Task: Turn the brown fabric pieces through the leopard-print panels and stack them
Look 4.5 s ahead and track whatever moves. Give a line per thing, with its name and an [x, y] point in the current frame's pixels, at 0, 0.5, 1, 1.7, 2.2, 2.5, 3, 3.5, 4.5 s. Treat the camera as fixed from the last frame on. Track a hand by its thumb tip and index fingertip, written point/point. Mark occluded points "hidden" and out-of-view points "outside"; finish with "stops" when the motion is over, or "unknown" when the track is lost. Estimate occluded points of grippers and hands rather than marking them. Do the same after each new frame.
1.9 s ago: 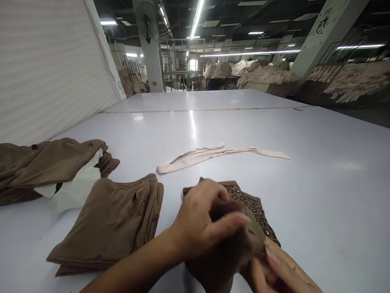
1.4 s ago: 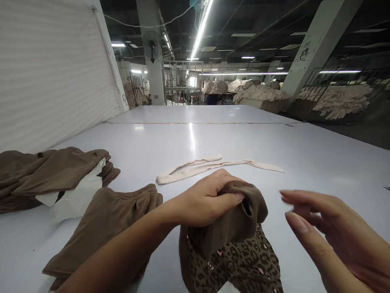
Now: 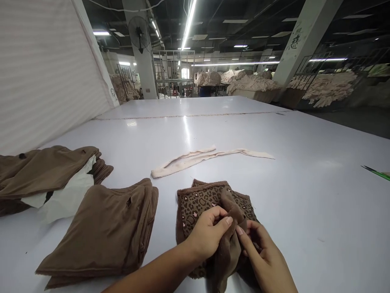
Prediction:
brown-lined leopard-print fabric piece: [228, 243] [228, 243] [226, 239] [233, 235] [252, 219] [231, 223] [246, 232] [219, 249] [221, 245]
left hand: [236, 215]/[229, 223] [228, 211]/[221, 215] [226, 198]/[228, 208] [243, 218]/[232, 223] [207, 172]/[216, 175] [228, 186]/[233, 195] [238, 216]/[231, 226] [230, 191]/[223, 207] [231, 221]/[221, 233]
right hand: [237, 228]/[237, 224] [249, 225]/[244, 217] [263, 222]/[262, 201] [259, 198]/[246, 193] unknown

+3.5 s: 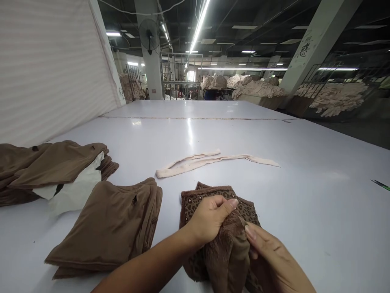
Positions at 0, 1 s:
left hand: [238, 197]/[230, 213] [239, 227]/[229, 238]
right hand: [244, 228]/[249, 252] [256, 231]/[253, 216]

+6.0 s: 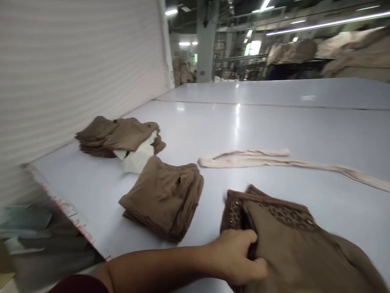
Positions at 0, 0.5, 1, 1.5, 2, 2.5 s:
brown-lined leopard-print fabric piece: [302, 260] [199, 172] [163, 193] [160, 194] [153, 188] [153, 188]
brown-lined leopard-print fabric piece: [277, 216] [277, 216] [277, 216] [277, 216] [277, 216] outside
left hand: [268, 271]/[260, 262] [152, 152]/[155, 144] [137, 175]/[138, 163] [159, 186]/[161, 169] [230, 239]/[239, 218] outside

